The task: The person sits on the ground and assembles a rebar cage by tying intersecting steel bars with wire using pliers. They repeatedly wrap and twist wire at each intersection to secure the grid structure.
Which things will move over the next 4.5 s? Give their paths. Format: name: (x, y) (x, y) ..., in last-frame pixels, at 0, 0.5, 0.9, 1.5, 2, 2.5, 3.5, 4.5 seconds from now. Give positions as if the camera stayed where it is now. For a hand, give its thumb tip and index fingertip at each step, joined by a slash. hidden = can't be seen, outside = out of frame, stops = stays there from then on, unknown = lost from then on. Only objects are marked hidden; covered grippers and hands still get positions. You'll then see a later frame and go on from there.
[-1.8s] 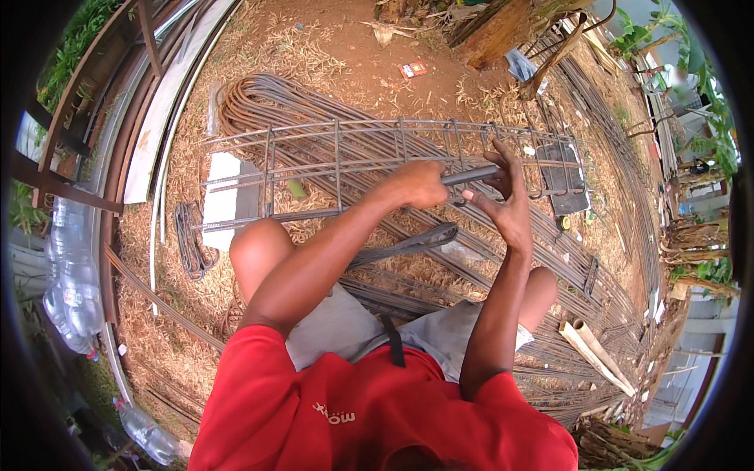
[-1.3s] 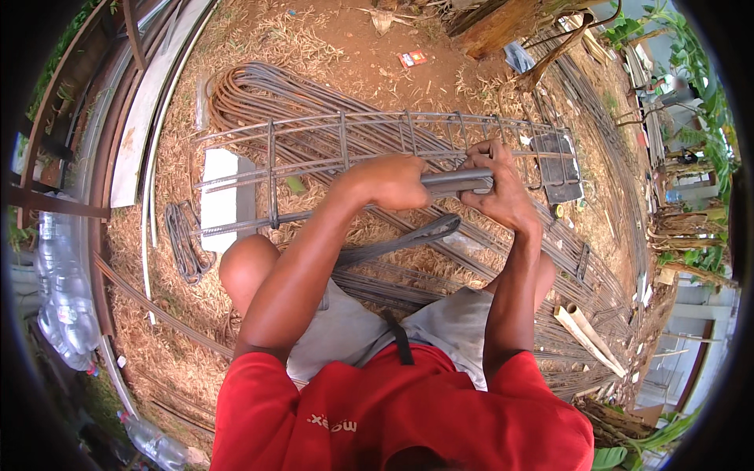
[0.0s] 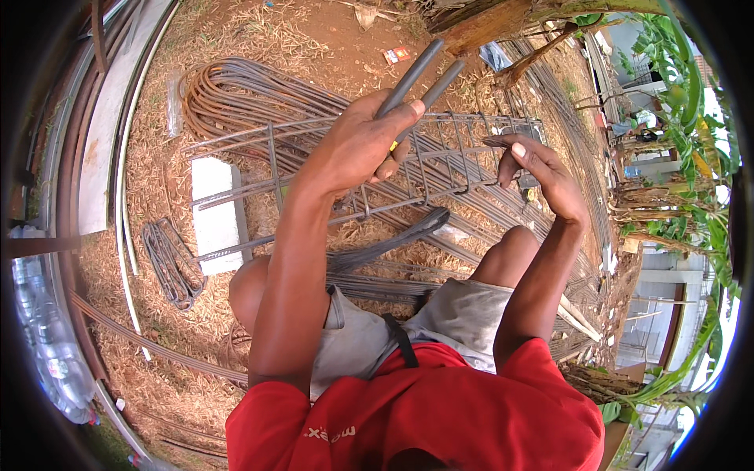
pliers with black and yellow handles: (389, 132) (403, 140) (419, 123) (416, 133) (444, 151) (442, 163) stops
thin piece of tie wire: (483, 144) (453, 133) (516, 165) (532, 166) (529, 165) (529, 172) (516, 197) (485, 157)
left hand: (423, 106)/(408, 131) (438, 98)/(443, 131) (425, 81)/(426, 89) (449, 132)/(419, 124) (479, 156)/(451, 142) (524, 181)/(514, 189) (510, 201)/(504, 200) (477, 144)/(458, 147)
right hand: (513, 147)/(493, 148) (471, 136)/(464, 130) (528, 171)/(522, 167) (537, 169)/(533, 165) (534, 169)/(527, 165) (533, 174)/(527, 169) (525, 203)/(520, 200) (498, 167)/(495, 164)

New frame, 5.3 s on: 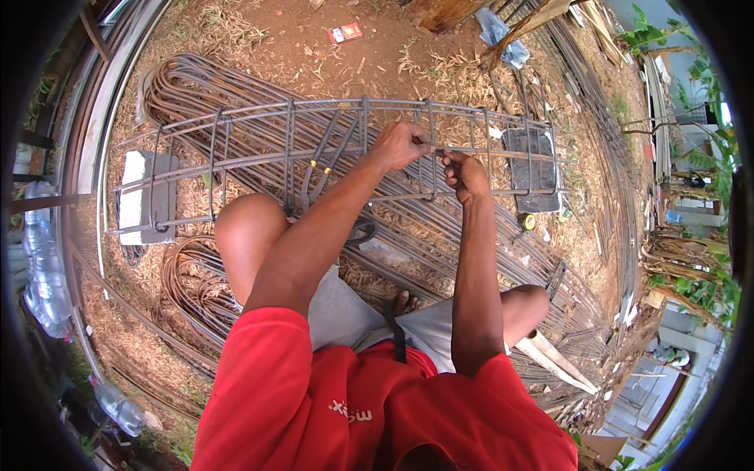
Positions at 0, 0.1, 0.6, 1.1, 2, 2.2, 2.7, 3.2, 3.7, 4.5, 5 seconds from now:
pliers with black and yellow handles: (320, 166) (320, 166) (320, 166) (320, 166) (320, 166) (320, 166) (321, 167) (459, 116) (482, 136) (472, 136) (466, 124)
right hand: (448, 151)/(442, 154) (446, 157)/(440, 159) (448, 152)/(439, 147) (442, 142)/(442, 142) (444, 138)/(441, 153) (434, 132)/(441, 162) (316, 163)/(354, 146) (474, 102)/(466, 85) (488, 145)/(492, 108) (477, 135)/(483, 112) (482, 91)/(470, 102)

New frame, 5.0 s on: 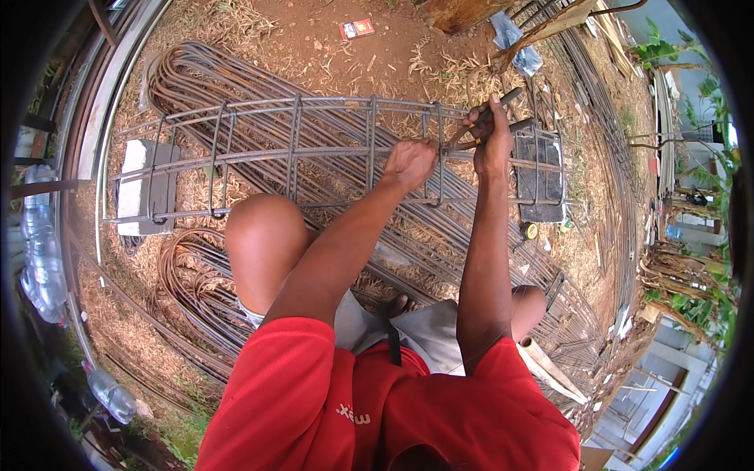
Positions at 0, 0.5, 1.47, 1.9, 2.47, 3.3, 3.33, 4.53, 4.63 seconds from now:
pliers with black and yellow handles: (477, 132) (478, 123) (502, 136) (502, 137) (476, 93) (502, 165) (502, 159) (459, 203) (443, 200)
left hand: (433, 158)/(428, 153) (446, 162)/(439, 131) (490, 159)/(478, 130) (492, 156)/(488, 123) (482, 112)/(469, 105) (502, 170)/(497, 162) (502, 169)/(496, 160) (480, 184)/(460, 189) (462, 176)/(444, 178)
right hand: (495, 98)/(483, 109) (495, 92)/(486, 102) (537, 108)/(525, 118) (539, 118)/(520, 107) (483, 62)/(478, 74) (520, 155)/(528, 157) (525, 151)/(527, 148) (535, 204)/(521, 214) (505, 204)/(489, 204)

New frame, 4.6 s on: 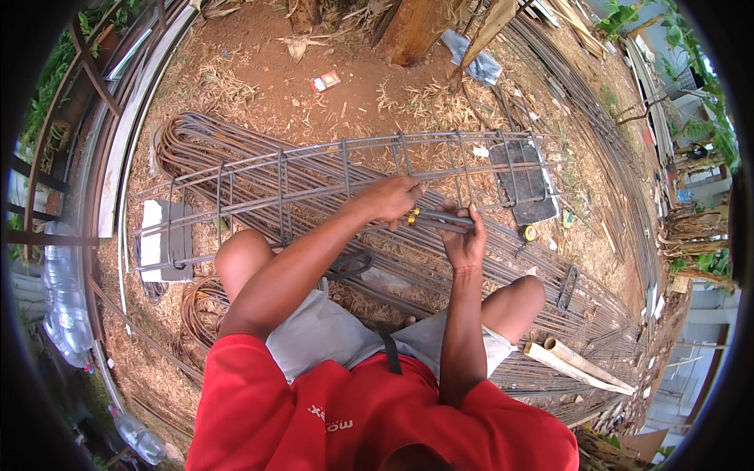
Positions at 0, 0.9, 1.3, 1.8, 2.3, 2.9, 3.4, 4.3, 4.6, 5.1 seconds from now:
pliers with black and yellow handles: (416, 215) (389, 210) (384, 215) (396, 205) stops
thin piece of tie wire: hidden (376, 145) (383, 145) (378, 128) (398, 147) (394, 165) (368, 179) (361, 185) (407, 151) (411, 149)
left hand: (427, 190)/(415, 197) (376, 108)/(385, 129) (386, 112)/(397, 125) (362, 93)/(380, 101) (398, 116)/(415, 124) (394, 122)/(408, 135) (362, 95)/(364, 118) (338, 91)/(350, 104) (349, 90)/(363, 107) (347, 78)/(377, 81)
right hand: (476, 207)/(461, 210) (389, 219)/(380, 209) (388, 219)/(380, 205) (388, 215)/(393, 199) (418, 172)/(397, 173) (395, 188)/(389, 194) (382, 226)/(367, 226) (416, 264)/(405, 270) (465, 215)/(457, 222) (474, 224)/(464, 226)

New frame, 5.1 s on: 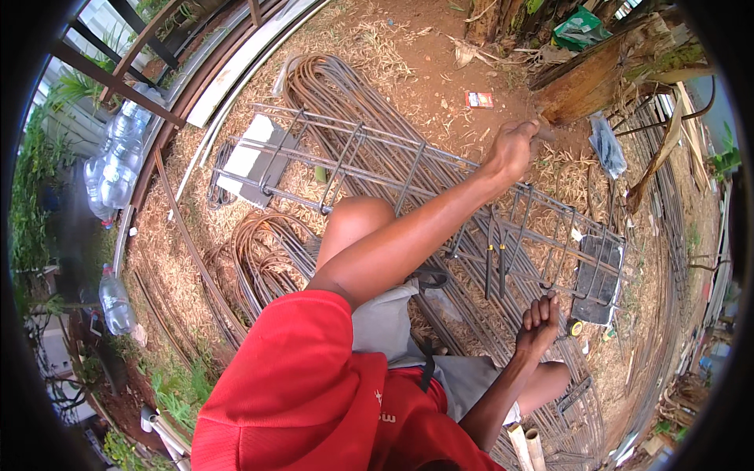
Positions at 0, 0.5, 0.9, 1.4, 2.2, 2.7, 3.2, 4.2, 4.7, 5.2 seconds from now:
pliers with black and yellow handles: (496, 246) (496, 246) (496, 246) (496, 246) (496, 246) (496, 246) (496, 246) (496, 246) (495, 247) (546, 250)
thin piece of tie wire: (544, 210) (536, 209) (515, 213) (515, 215) (483, 224) (495, 227) (513, 219) (570, 274) (526, 64) (503, 61)
left hand: (526, 119)/(547, 135) (513, 105)/(515, 90) (498, 97)/(500, 92) (500, 101)/(507, 102) (491, 91)/(495, 84) (485, 92)/(484, 86) (440, 52)/(437, 45) (551, 240)/(556, 234) (516, 80)/(523, 73) (485, 63)/(514, 69)
right hand: (553, 300)/(545, 297) (546, 309)/(539, 309) (517, 311)/(511, 310) (523, 314)/(514, 310) (489, 347)/(480, 347) (502, 342)/(497, 341) (543, 340)/(543, 336) (567, 315)/(566, 310) (483, 268)/(506, 256) (527, 266)/(547, 263)

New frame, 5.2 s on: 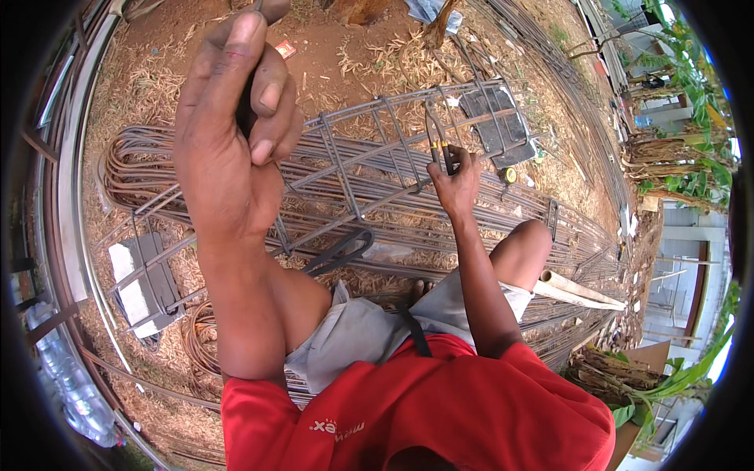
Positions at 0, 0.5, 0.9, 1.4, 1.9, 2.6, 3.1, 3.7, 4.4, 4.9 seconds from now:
pliers with black and yellow handles: (438, 144) (430, 149) (424, 154) stops
thin piece of tie wire: (257, 7) (373, 124) (380, 156) (406, 105) (422, 112) (534, 115) hidden hidden hidden hidden
left hand: (231, 30)/(280, 4) (364, 48)/(383, 47) (270, 48)/(293, 29) (395, 66)/(393, 52) (393, 67)/(400, 50) (496, 139)/(484, 131) (484, 117)/(464, 118) (482, 118)/(466, 122) (482, 117)/(467, 122) (481, 110)/(465, 115)
right hand: (432, 170)/(448, 153) (430, 168)/(410, 142) (400, 173)/(382, 169) (426, 147)/(404, 142) (472, 150)/(460, 132) (542, 117)/(538, 113) (513, 102)/(507, 100) (512, 102)/(504, 99) (516, 139)/(505, 135) (495, 137)/(487, 132)

